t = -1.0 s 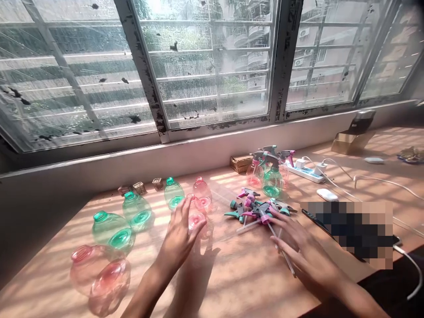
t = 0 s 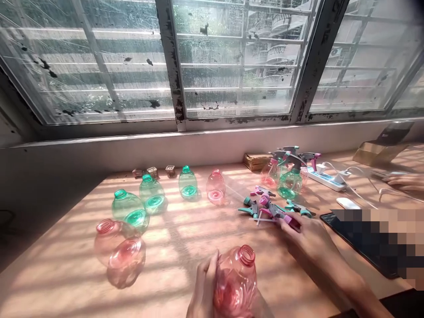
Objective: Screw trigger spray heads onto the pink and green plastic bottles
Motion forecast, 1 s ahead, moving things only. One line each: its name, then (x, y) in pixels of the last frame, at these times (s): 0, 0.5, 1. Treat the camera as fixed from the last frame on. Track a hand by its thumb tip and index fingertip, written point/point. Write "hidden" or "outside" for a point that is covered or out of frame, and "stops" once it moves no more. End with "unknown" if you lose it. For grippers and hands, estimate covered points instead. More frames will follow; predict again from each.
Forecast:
pink and grey trigger spray head: (285, 217) (377, 219) (277, 242)
right hand: (282, 220)/(282, 222) (376, 232)/(348, 227) (273, 258)/(265, 249)

